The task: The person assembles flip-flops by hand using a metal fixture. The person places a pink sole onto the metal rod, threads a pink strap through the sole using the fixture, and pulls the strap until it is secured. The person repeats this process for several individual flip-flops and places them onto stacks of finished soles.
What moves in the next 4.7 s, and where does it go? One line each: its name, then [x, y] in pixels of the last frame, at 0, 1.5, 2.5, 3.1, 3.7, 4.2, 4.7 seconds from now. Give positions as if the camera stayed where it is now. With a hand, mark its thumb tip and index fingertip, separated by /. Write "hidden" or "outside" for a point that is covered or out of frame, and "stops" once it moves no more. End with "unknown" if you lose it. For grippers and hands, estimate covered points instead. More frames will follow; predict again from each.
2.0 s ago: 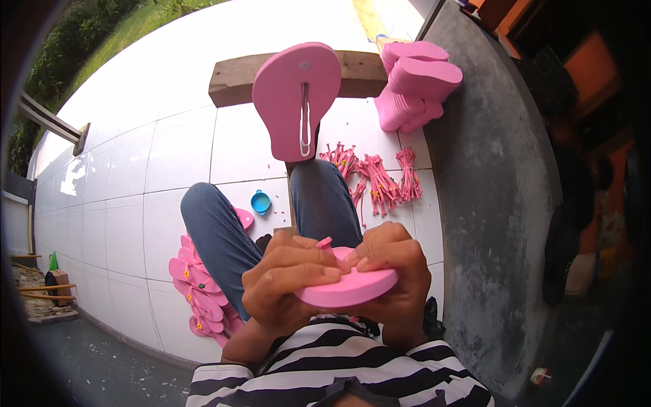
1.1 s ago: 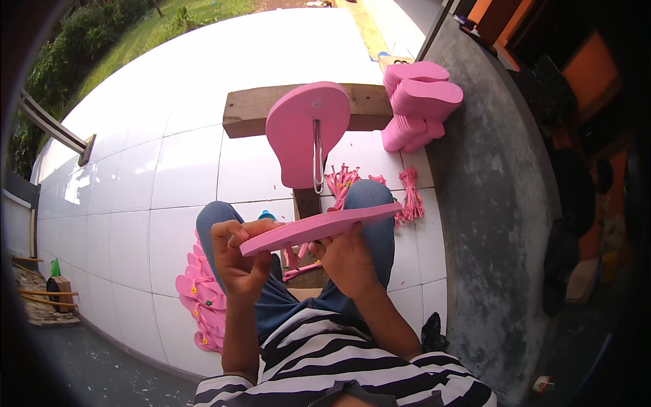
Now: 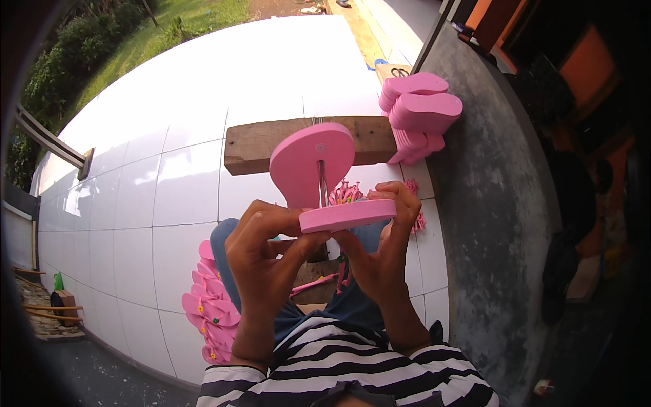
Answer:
pink flip-flop sole: [348, 216] [326, 164] [327, 170] [332, 172] [335, 185] [329, 234] [355, 354]
pink strap with green flower: hidden [331, 246] [323, 229] [330, 225] [347, 253] [334, 310] [335, 311]
left hand: [319, 232]/[305, 216] [308, 255]/[309, 249] [311, 151]/[307, 127] [322, 158]/[307, 145] [321, 166]/[333, 151] [310, 218]/[326, 202] [348, 302]/[341, 276]
right hand: [330, 232]/[369, 193] [353, 259]/[352, 239] [322, 233]/[329, 228] [333, 215]/[338, 200] [331, 187]/[330, 141] [321, 224]/[321, 195] [333, 338]/[336, 320]

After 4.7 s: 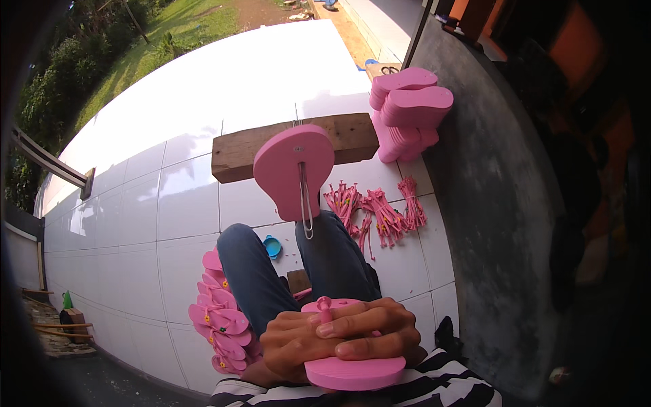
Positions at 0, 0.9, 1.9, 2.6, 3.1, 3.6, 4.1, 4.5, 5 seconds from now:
pink flip-flop sole: [348, 351] [300, 292] [291, 248] [283, 175] [283, 175] [283, 175] [287, 178] [292, 184] [293, 183]
pink strap with green flower: [324, 307] [326, 335] hidden [295, 247] [347, 267] [330, 232] [306, 234] stops
left hand: [334, 297]/[327, 273] [290, 264]/[282, 262] [310, 261]/[265, 240] [289, 238]/[274, 237] [336, 277]/[336, 267] [335, 246]/[325, 241] [261, 179]/[241, 150] [288, 172]/[266, 154] [278, 163]/[261, 150]
right hand: [328, 336]/[327, 317] [305, 309]/[311, 307] [317, 246]/[328, 232] [305, 231]/[332, 211] [373, 245]/[368, 254] [328, 237]/[329, 223] [333, 218]/[319, 245] [325, 224]/[316, 243] [323, 229]/[316, 246]

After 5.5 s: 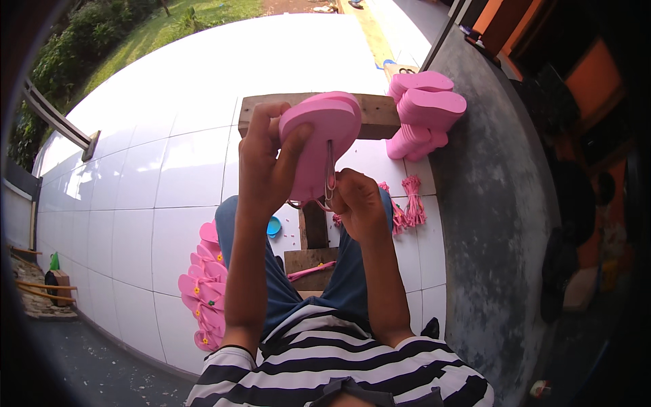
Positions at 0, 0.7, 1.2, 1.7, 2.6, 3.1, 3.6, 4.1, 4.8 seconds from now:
pink flip-flop sole: [315, 148] [318, 172] [324, 329] [311, 275] [406, 269] [416, 257] stops
pink flip-flop sole: [346, 99] [346, 99] [346, 99] [346, 99] [346, 99] [346, 99] [346, 99] [320, 141] [322, 141]
pink strap with green flower: [330, 191] [333, 229] [333, 287] [333, 324] [399, 277] [409, 275] stops
pink strap with yellow flower: [311, 271] [311, 271] [311, 271] [316, 262] [320, 253] [339, 263] [352, 204] [352, 206] [341, 196]
left hand: [307, 124]/[291, 111] [314, 149]/[302, 135] [316, 338]/[303, 316] [303, 250]/[288, 234] [315, 263]/[308, 258] [342, 277]/[341, 263] [292, 138]/[278, 111] [326, 111]/[319, 101] [327, 117]/[320, 102]
right hand: [342, 180]/[329, 194] [346, 151]/[323, 133] [344, 308]/[348, 279] [335, 277]/[327, 251] [401, 287]/[402, 291] [351, 232]/[337, 222] [343, 204]/[345, 191] [341, 203]/[341, 195] [347, 186]/[350, 175]

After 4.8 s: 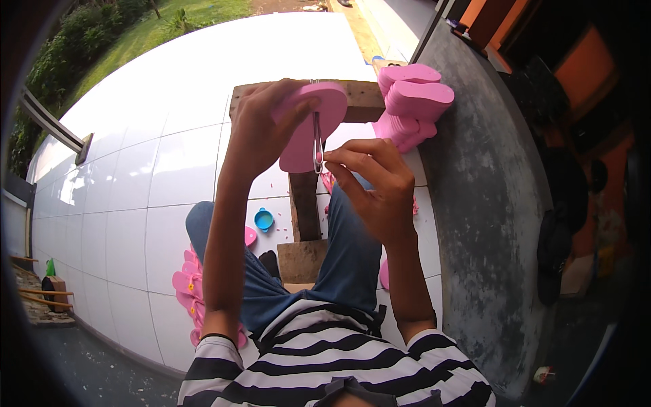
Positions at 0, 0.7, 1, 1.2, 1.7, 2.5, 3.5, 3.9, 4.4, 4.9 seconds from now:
pink flip-flop sole: [308, 124] [316, 169] [322, 175] [323, 167] [321, 174] [307, 219] [382, 184] [369, 189] [325, 201] [337, 189]
pink strap with yellow flower: [329, 178] hidden hidden hidden hidden hidden [328, 203] [321, 205] hidden hidden
left hand: [314, 103]/[306, 90] [311, 162]/[303, 148] [326, 174]/[315, 158] [328, 180]/[327, 151] [326, 168]/[322, 142] [315, 207]/[310, 184] [272, 310]/[273, 309] [423, 333]/[412, 342] [317, 204]/[301, 184] [322, 201]/[305, 182]
right hand: [335, 168]/[337, 157] [322, 164]/[326, 150] [317, 178]/[333, 139] [324, 180]/[318, 127] [318, 175]/[315, 140] [313, 234]/[326, 224] [370, 189]/[376, 179] [344, 195]/[364, 178] [319, 207]/[336, 182] [330, 204]/[346, 178]

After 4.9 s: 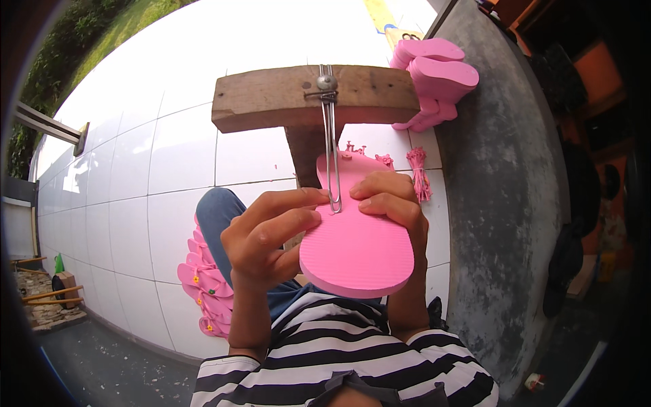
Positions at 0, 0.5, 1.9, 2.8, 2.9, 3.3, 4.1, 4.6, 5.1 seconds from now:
pink flip-flop sole: [354, 226] [361, 214] [350, 134] [350, 134] [350, 134] [347, 136] [358, 197] [359, 292] [293, 262]
pink strap with yellow flower: hidden hidden [338, 210] [318, 225] [318, 225] [335, 223] [322, 257] [326, 330] [318, 304]
left hand: [334, 231]/[312, 212] [335, 219]/[315, 201] [254, 238]/[246, 227] [297, 91]/[284, 65] [307, 87]/[294, 63] [338, 86]/[320, 86] [344, 155]/[365, 141] [348, 273]/[352, 254] [299, 224]/[291, 225]
right hand: [343, 226]/[365, 204] [347, 227]/[373, 192] [404, 242]/[408, 229] [333, 208]/[342, 198] [333, 207]/[341, 199] [336, 186]/[339, 179] [333, 172]/[329, 129] [338, 283]/[354, 238] [289, 264]/[302, 258]

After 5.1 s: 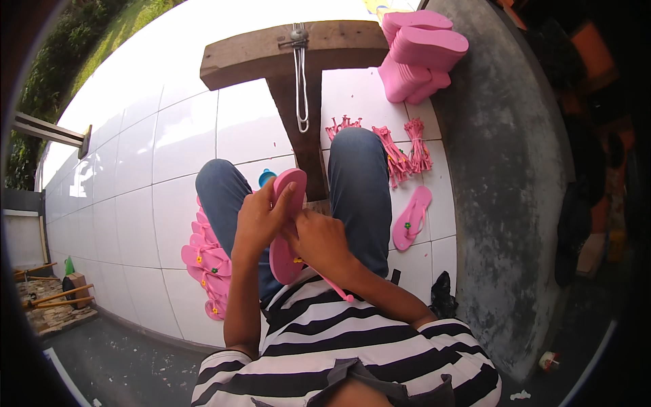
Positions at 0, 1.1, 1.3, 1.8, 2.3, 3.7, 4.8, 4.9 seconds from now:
pink flip-flop sole: [288, 226] [295, 167] [295, 160] [294, 115] [280, 73] [280, 73] [289, 107] [291, 107]
pink strap with yellow flower: [317, 273] hidden hidden [282, 238] [277, 165] [293, 163] [310, 164] [311, 166]
left hand: [292, 186]/[286, 190] [325, 205]/[284, 173] [320, 192]/[276, 160] [321, 129]/[277, 94] [274, 117]/[246, 93] [263, 147]/[253, 127] [288, 92]/[278, 73] [292, 89]/[281, 69]
right hand: [285, 230]/[299, 225] [333, 172]/[329, 148] [328, 163]/[338, 146] [325, 158]/[338, 144] [302, 128]/[329, 109] [337, 131]/[314, 150] [327, 101]/[323, 85] [316, 81]/[305, 61]

